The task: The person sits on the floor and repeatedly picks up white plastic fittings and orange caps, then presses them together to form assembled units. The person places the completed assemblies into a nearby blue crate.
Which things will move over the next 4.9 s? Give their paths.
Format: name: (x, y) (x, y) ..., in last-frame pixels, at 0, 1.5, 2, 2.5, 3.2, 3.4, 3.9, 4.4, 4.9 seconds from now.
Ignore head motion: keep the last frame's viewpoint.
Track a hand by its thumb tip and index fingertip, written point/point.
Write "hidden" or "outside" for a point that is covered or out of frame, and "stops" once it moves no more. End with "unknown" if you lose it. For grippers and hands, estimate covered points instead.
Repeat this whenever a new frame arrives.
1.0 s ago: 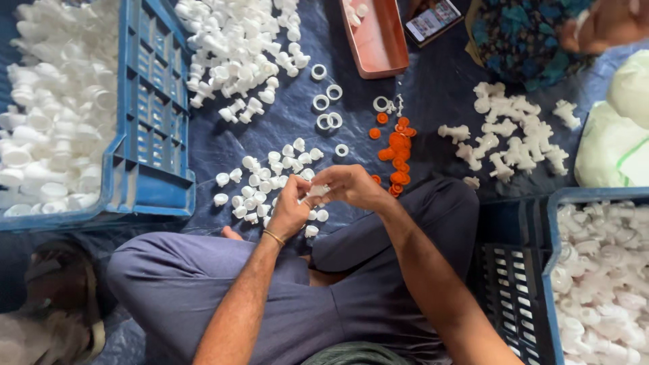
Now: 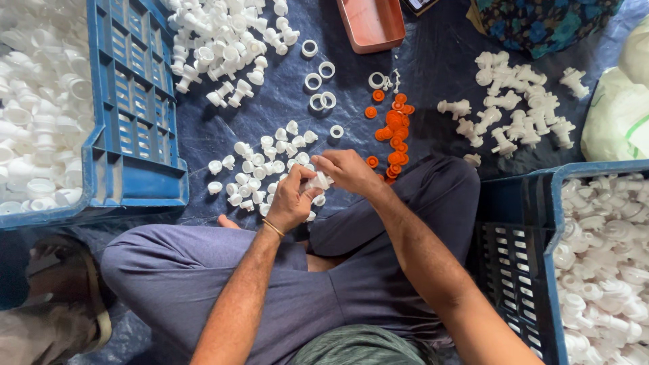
white plastic tap fitting: (317, 182) (321, 169) (320, 180) (314, 178) (316, 192) (319, 190) (493, 103) hidden hidden
white plastic tap fitting: (220, 94) (220, 94) (220, 94) (220, 94) (220, 94) (220, 94) (220, 94) (256, 88) (265, 118)
white plastic tap fitting: (240, 93) (240, 93) (240, 93) (240, 93) (240, 93) (240, 93) (240, 93) (276, 90) (270, 94)
left hand: (319, 188)/(310, 175) (322, 185)/(318, 169) (328, 185)/(325, 195) (323, 188)/(321, 187) (319, 196)/(310, 192) (316, 191)/(313, 188) (293, 150)/(274, 130) (275, 93)/(273, 74) (281, 123)/(276, 116)
right hand: (313, 167)/(311, 161) (313, 149)/(316, 155) (313, 157)/(315, 165) (307, 156)/(315, 163) (311, 171)/(314, 177) (310, 171)/(312, 176) (490, 107)/(456, 103) (386, 96)/(385, 96) (359, 109)/(363, 104)

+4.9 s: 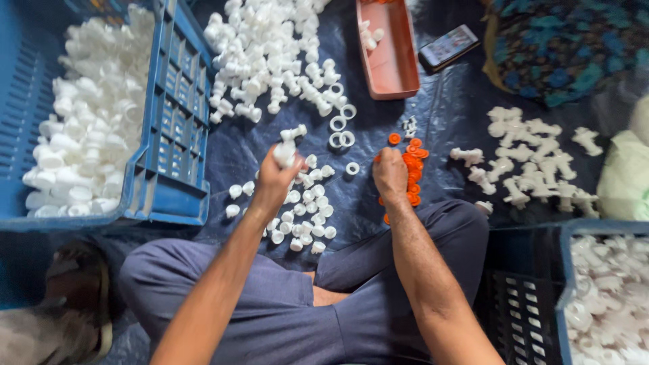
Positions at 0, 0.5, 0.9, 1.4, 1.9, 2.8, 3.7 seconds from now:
white plastic tap fitting: (286, 154) (320, 205) (330, 217) (322, 210) (282, 201) (328, 202) (324, 207)
orange round cap: (377, 158) (349, 194) (336, 213) (325, 206) (280, 198) hidden hidden
left hand: (300, 161)/(296, 154) (328, 215)/(327, 200) (341, 224)/(338, 204) (334, 216)/(330, 201) (276, 195)/(286, 190) (325, 202)/(324, 198) (333, 217)/(328, 192)
right hand: (375, 153)/(380, 149) (349, 200)/(349, 190) (340, 216)/(341, 210) (329, 218)/(328, 207) (353, 181)/(355, 174) (336, 199)/(337, 196) (334, 207)/(333, 203)

